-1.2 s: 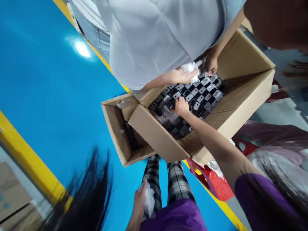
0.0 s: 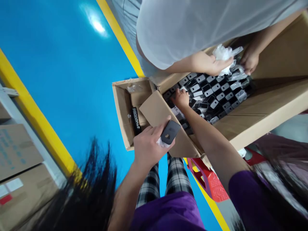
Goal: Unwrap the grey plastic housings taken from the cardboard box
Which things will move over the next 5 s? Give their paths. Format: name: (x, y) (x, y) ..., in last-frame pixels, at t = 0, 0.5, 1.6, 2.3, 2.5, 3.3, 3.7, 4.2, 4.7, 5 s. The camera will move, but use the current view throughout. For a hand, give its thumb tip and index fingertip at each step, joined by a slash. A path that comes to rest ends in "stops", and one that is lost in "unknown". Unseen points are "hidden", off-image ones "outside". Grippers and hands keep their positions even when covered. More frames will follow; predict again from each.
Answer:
crumpled clear plastic wrappers: (163, 143) (157, 140) (171, 155) (151, 152) (152, 155) (148, 165) (153, 185) hidden hidden hidden
grey plastic housing: (170, 132) (165, 130) (178, 142) (157, 142) (159, 145) (157, 152) (166, 165) hidden hidden hidden
grey plastic housing: hidden (200, 122) (187, 151) (163, 150) (163, 153) (164, 161) (178, 177) hidden hidden hidden
grey plastic housing: hidden hidden hidden hidden hidden (216, 124) outside hidden hidden hidden
left hand: (169, 133)/(168, 119) (173, 135)/(169, 119) (194, 168)/(176, 130) (165, 153)/(157, 138) (164, 155)/(157, 141) (163, 166)/(158, 148) (181, 193)/(162, 161) unknown
right hand: (173, 99)/(175, 92) (203, 112)/(198, 106) (191, 134)/(184, 130) (201, 118)/(200, 113) (199, 118)/(202, 112) (217, 132)/(219, 111) unknown

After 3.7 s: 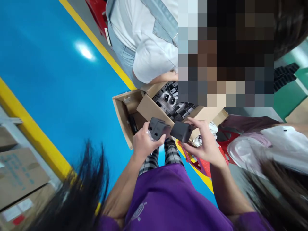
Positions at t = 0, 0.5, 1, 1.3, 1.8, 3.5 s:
crumpled clear plastic wrappers: (150, 135) (147, 149) (152, 158) (157, 162) (138, 150) hidden
grey plastic housing: (154, 126) (151, 131) (162, 133) (171, 135) (150, 132) (178, 138)
grey plastic housing: (161, 130) (161, 141) (173, 150) (180, 153) (163, 142) (181, 143)
grey plastic housing: (181, 132) (179, 156) (198, 170) (210, 184) (193, 172) (186, 151)
left hand: (162, 134)/(153, 126) (168, 148)/(146, 127) (174, 157)/(149, 126) (176, 160)/(155, 127) (166, 154)/(149, 130) unknown
right hand: (182, 141)/(184, 120) (170, 171)/(196, 135) (179, 183)/(202, 146) (189, 197)/(210, 162) (174, 183)/(206, 152) (199, 149)/(188, 134)

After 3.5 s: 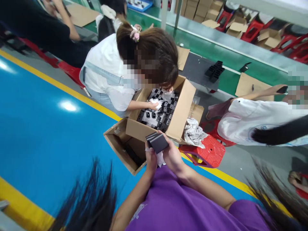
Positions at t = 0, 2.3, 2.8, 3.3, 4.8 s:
crumpled clear plastic wrappers: hidden hidden (170, 125) (161, 139) (148, 174)
grey plastic housing: hidden hidden (179, 112) hidden (145, 163)

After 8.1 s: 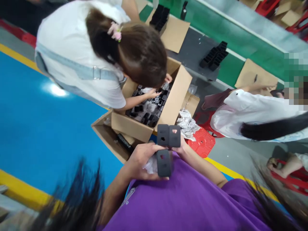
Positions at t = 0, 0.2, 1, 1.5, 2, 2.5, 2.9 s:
crumpled clear plastic wrappers: (151, 166) (157, 146) (213, 126) (222, 132) (215, 133) stops
grey plastic housing: (164, 163) (168, 142) (224, 123) (235, 130) (227, 133) (227, 132) (225, 131)
pair of grey plastic housings: (169, 135) (190, 117) (219, 104) (221, 105) (220, 109) (219, 114) (217, 116)
left hand: (165, 179)/(165, 151) (172, 153)/(171, 133) (226, 130)/(224, 111) (236, 135)/(231, 115) (234, 150)/(229, 112) (233, 147)/(227, 114) (229, 146)/(226, 114)
right hand: (165, 130)/(167, 132) (189, 113)/(189, 115) (210, 101)/(209, 106) (213, 104)/(205, 106) unknown

